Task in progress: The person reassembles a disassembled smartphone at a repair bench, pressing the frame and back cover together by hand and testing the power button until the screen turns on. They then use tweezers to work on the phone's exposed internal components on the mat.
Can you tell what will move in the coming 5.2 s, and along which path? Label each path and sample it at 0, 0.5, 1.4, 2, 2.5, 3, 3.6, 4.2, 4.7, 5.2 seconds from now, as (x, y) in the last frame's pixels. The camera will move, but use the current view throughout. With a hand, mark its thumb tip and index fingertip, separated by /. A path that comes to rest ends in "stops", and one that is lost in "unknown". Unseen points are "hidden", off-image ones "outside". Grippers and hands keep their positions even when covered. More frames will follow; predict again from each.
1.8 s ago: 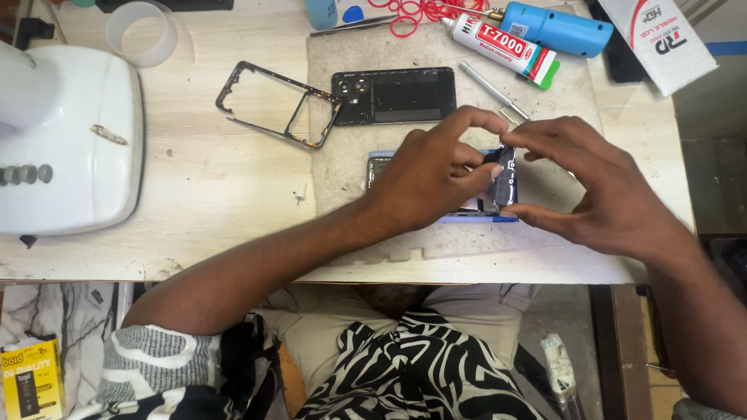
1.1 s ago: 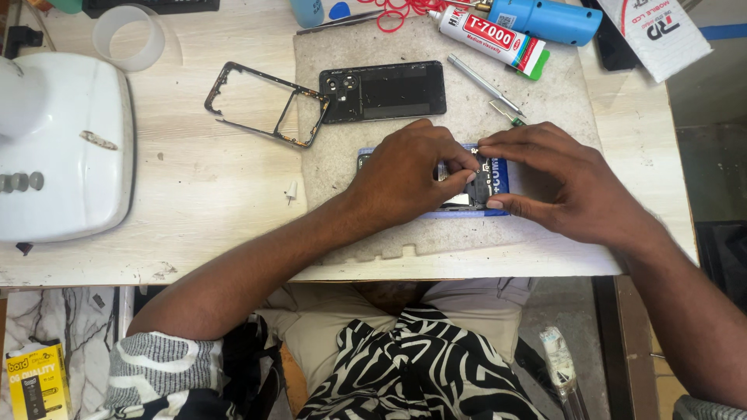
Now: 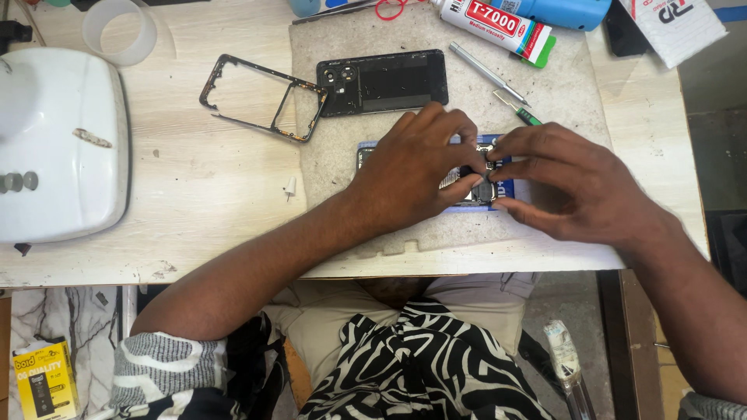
black phone mid-frame: (263, 98) (263, 98) (260, 124) (442, 106) (472, 132) (475, 180) (488, 189) (488, 209) (485, 213) (459, 154)
small black speaker module: (483, 184) (498, 216) (481, 217) stops
left hand: (472, 185)/(466, 172) (462, 225)/(475, 214) (220, 201)/(218, 98) (462, 262)/(443, 99) (437, 218)/(342, 55) (407, 202)/(404, 168) (397, 170)/(402, 183) (421, 191)/(425, 194) (426, 200)/(426, 199) (353, 196)/(367, 167)
right hand: (503, 205)/(495, 172) (529, 244)/(504, 220) (439, 228)/(408, 202) (445, 277)/(490, 145) (508, 289)/(488, 238) (547, 274)/(494, 233) (540, 219)/(558, 159) (509, 195)/(505, 188) (502, 198)/(484, 192) (508, 206)/(484, 175)

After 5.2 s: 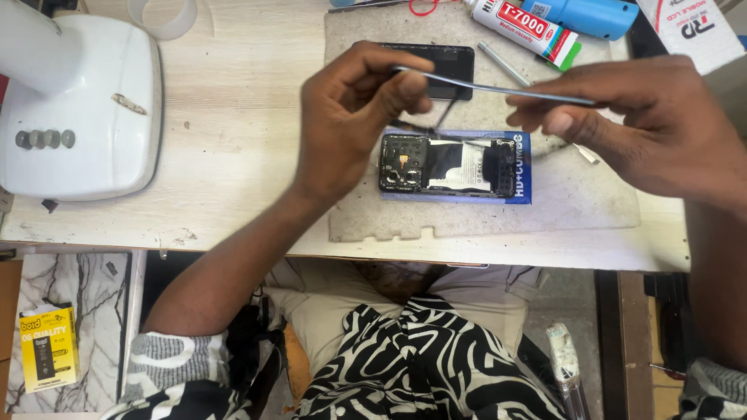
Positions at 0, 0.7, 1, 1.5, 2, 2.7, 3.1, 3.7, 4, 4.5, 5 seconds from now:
black phone mid-frame: (490, 105) (460, 139) (457, 143) (449, 164) (448, 164) (452, 162) (454, 156) stops
left hand: (413, 92)/(423, 76) (387, 152)/(391, 132) (389, 163)/(399, 155) (384, 202)/(398, 166) (397, 200)/(408, 152) (412, 202)/(419, 134) (417, 196)/(423, 131) (422, 194)/(422, 124) (424, 193)/(423, 126) (422, 189)/(418, 126) (446, 195)/(420, 127)
right hand: (544, 124)/(523, 100) (527, 145)/(521, 126) (515, 173)/(507, 147) (490, 209)/(483, 189) (495, 208)/(482, 193) (496, 206)/(488, 152) (495, 197)/(489, 137) (491, 193)/(488, 119) (488, 193)/(485, 113) (474, 193)/(469, 120) (476, 195)/(469, 122)

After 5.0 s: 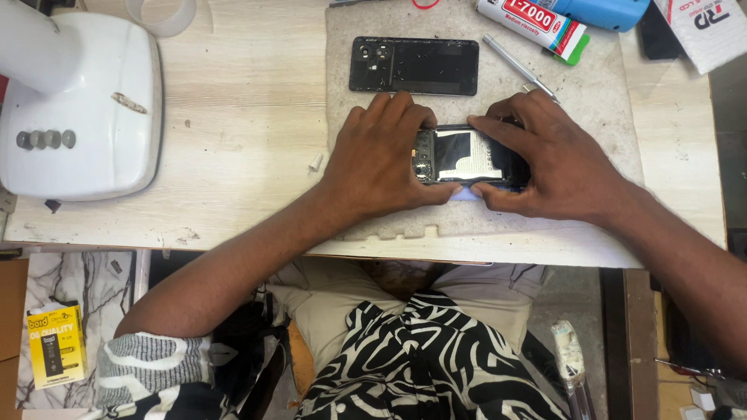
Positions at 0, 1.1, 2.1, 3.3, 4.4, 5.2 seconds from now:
black phone mid-frame: (460, 156) (458, 158) (452, 124) (492, 159) (510, 143) (513, 161)
opened smartphone body: (460, 155) (458, 157) (452, 122) (492, 160) (510, 151) (513, 162)
left hand: (449, 195)/(423, 126) (421, 206)/(426, 129) (398, 138)/(383, 119) (462, 173)/(447, 153) (457, 162)/(441, 132) (514, 203)/(494, 148)
right hand: (481, 195)/(473, 121) (496, 204)/(478, 122) (492, 139)/(493, 109) (530, 164)/(536, 150) (553, 157)/(565, 131) (571, 158)/(574, 133)

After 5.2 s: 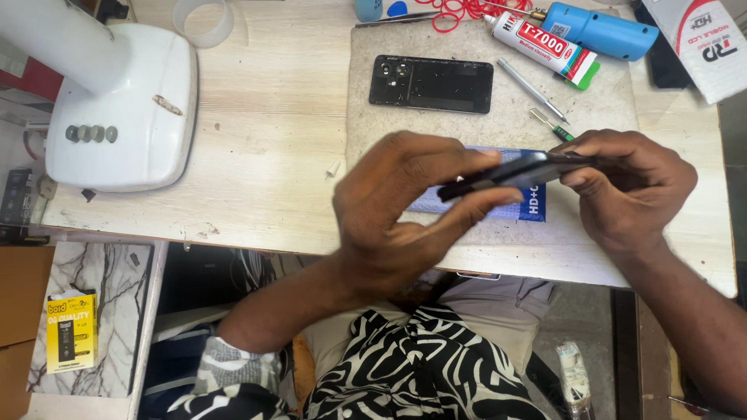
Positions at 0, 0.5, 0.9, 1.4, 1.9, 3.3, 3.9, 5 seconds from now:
black phone mid-frame: (514, 174) (531, 179) (541, 185) (547, 177) (535, 179) (534, 174) (520, 168) (488, 180)
opened smartphone body: (514, 175) (531, 181) (541, 185) (547, 177) (535, 180) (534, 174) (520, 171) (488, 184)
left hand: (511, 210)/(493, 158) (506, 209)/(493, 178) (517, 208)/(514, 176) (532, 206)/(522, 161) (530, 198)/(519, 166) (519, 189)/(517, 172) (498, 185)/(488, 161) (469, 191)/(464, 172)
right hand: (571, 176)/(575, 153) (558, 184)/(561, 164) (548, 211)/(576, 151) (570, 171)/(588, 143) (580, 175)/(604, 151) (543, 183)/(565, 151) (537, 164)/(555, 150) (519, 197)/(510, 172)

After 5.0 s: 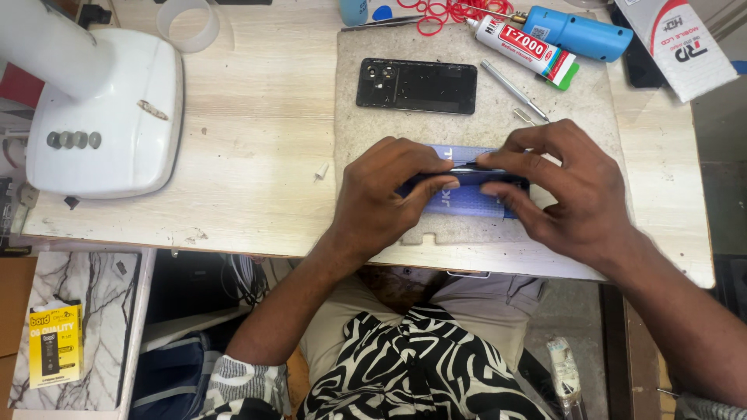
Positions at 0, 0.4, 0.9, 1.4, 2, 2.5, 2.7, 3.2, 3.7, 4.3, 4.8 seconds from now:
black phone mid-frame: (469, 174) (462, 183) (441, 183) (426, 190) (421, 186) (432, 183) (445, 167) (465, 177) (482, 187) (496, 188) (527, 177)
opened smartphone body: (469, 177) (462, 185) (441, 186) (426, 192) (421, 187) (432, 184) (443, 174) (462, 182) (482, 189) (496, 189) (526, 179)
blue screen packaging box: (462, 192) (462, 192) (462, 192) (462, 192) (462, 192) (422, 210) (411, 203) (437, 198) stops
left hand: (451, 184)/(445, 166) (448, 193)/(442, 174) (431, 195)/(416, 178) (430, 198)/(407, 186) (423, 198)/(405, 172) (419, 201)/(399, 165) (422, 187)/(405, 152) (442, 190)/(438, 163) (467, 194)/(468, 171) (502, 195)/(517, 170) (541, 198)/(552, 160)
right hand: (500, 190)/(491, 165) (489, 187)/(472, 173) (482, 197)/(449, 177) (462, 197)/(437, 177) (463, 193)/(434, 174) (445, 190)/(443, 166) (454, 180)/(462, 149) (469, 183)/(493, 163) (477, 195)/(502, 172) (511, 189)/(532, 179) (517, 184)/(540, 161)

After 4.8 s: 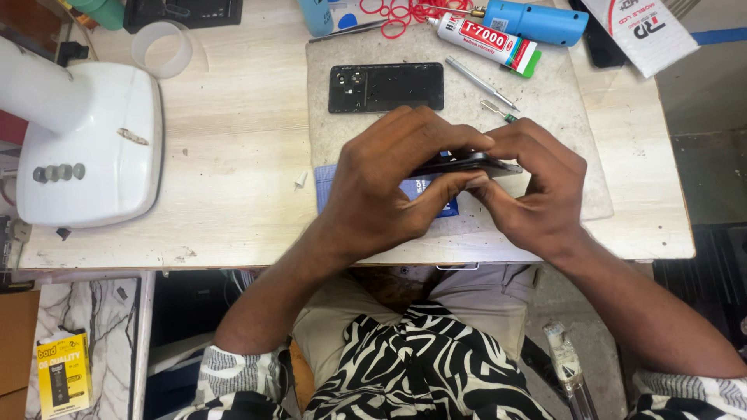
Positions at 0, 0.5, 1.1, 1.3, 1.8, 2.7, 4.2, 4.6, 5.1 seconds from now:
black phone mid-frame: (467, 165) (465, 182) (468, 184) (457, 187) (467, 172) (509, 169) (511, 157) (557, 163) (484, 180)
opened smartphone body: (467, 166) (465, 182) (468, 184) (457, 187) (467, 172) (509, 169) (511, 157) (557, 165) (484, 181)
left hand: (478, 182)/(476, 145) (454, 200)/(471, 170) (458, 194)/(472, 170) (452, 208)/(465, 172) (467, 191)/(467, 157) (503, 188)/(500, 157) (504, 176)/(495, 146) (526, 178)/(519, 155) (475, 187)/(484, 165)
right hand: (466, 173)/(482, 148) (461, 188)/(476, 172) (466, 184)/(478, 171) (474, 184)/(480, 163) (498, 173)/(515, 167) (532, 172)/(551, 158) (516, 165)/(535, 144) (572, 171)/(601, 147) (501, 195)/(517, 163)

